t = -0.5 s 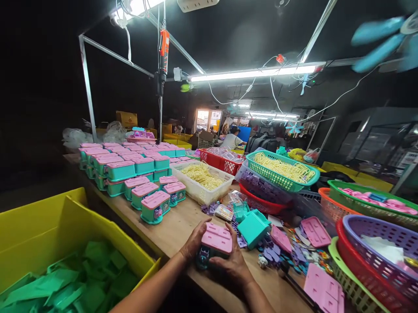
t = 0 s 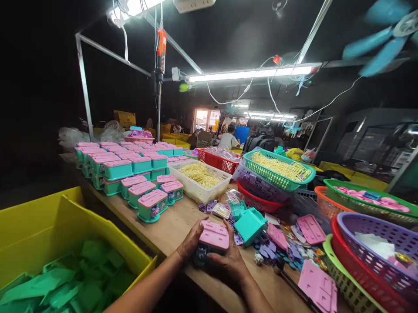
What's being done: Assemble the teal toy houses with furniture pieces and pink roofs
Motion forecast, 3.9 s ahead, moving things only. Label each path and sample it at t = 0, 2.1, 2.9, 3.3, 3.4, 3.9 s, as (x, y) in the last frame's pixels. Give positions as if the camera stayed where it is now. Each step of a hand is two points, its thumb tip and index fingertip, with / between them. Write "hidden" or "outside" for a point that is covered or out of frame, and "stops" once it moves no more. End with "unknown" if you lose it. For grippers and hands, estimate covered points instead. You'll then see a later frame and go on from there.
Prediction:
teal toy house with pink roof: (213, 242) (198, 164) (165, 151) (165, 154) stops
left hand: (204, 224)/(210, 218) (192, 175)/(189, 162) (164, 152)/(163, 152) stops

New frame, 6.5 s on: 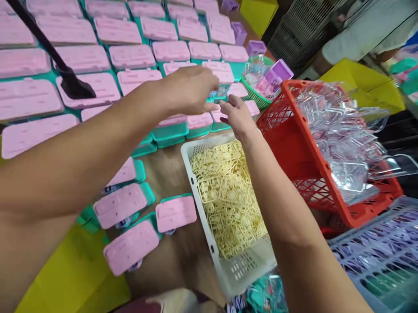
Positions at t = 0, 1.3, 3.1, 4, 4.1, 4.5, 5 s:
teal toy house with pink roof: (176, 213) (267, 73) (252, 76) (246, 69) stops
teal toy house with pink roof: (123, 206) (123, 206) (123, 206) (128, 209) (127, 207) (172, 182) (175, 196)
left hand: (215, 108)/(206, 97) (269, 87)/(274, 55) (259, 89)/(260, 60) (119, 209)/(121, 199) (117, 208)/(120, 197) (168, 181)/(164, 149) (151, 177)/(161, 162)
right hand: (217, 101)/(217, 97) (270, 89)/(274, 85) (263, 93)/(259, 92) (128, 224)/(133, 191) (126, 228)/(138, 186) (182, 220)/(191, 184) (198, 120)/(196, 114)

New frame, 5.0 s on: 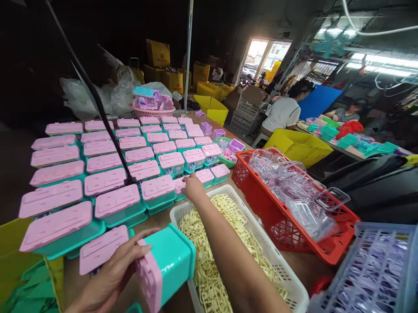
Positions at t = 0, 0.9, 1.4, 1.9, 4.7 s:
teal toy house with pink roof: (166, 264) (170, 232) (189, 181) (186, 181) (185, 176)
left hand: (149, 242)/(155, 228) (161, 215)/(169, 200) (197, 184)/(211, 182) (197, 184)/(202, 178) (176, 204)/(181, 196)
right hand: (185, 187)/(183, 182) (278, 215)/(281, 216) (201, 186)/(204, 175) (194, 187)/(198, 187) unknown

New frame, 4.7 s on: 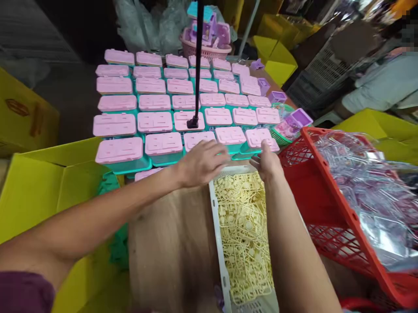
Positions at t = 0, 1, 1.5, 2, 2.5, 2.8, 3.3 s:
teal toy house with pink roof: (148, 175) (182, 244) (238, 220) (312, 163) (289, 142) (282, 135) (282, 133)

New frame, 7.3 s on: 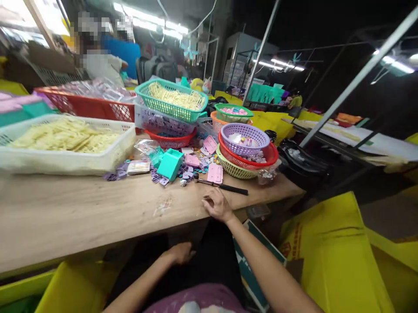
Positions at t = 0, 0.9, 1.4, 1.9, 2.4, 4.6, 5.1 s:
teal house half shell: (171, 163) (171, 163) (177, 159) (176, 160) (187, 208) (197, 194) (194, 194)
narrow teal house half shell: hidden (164, 158) (142, 189) (142, 185) (133, 185) (174, 183) (175, 184)
right hand: (203, 202)/(203, 199) (205, 201)/(205, 204) (171, 163)/(177, 152) (170, 166)/(174, 150) (187, 216)/(180, 181) (188, 200)/(194, 175) unknown

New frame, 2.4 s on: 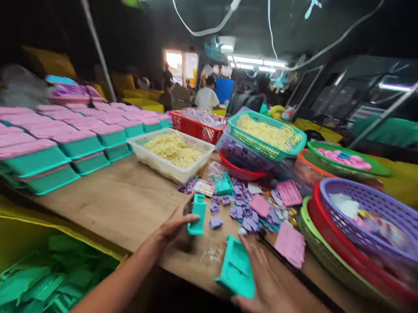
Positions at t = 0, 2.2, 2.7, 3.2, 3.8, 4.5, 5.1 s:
teal house half shell: (236, 268) (257, 261) (254, 260) (250, 259) (247, 263) (252, 263) (257, 275)
narrow teal house half shell: (197, 215) (242, 245) (241, 246) (237, 247) (234, 251) (255, 242) (261, 251)
left hand: (198, 217)/(197, 192) (242, 266)/(243, 213) (241, 271)/(243, 216) (232, 251)/(240, 216) (237, 244)/(245, 225) (260, 279)/(252, 234) (268, 293)/(266, 241)
right hand: (239, 293)/(244, 236) (255, 288)/(265, 238) unknown

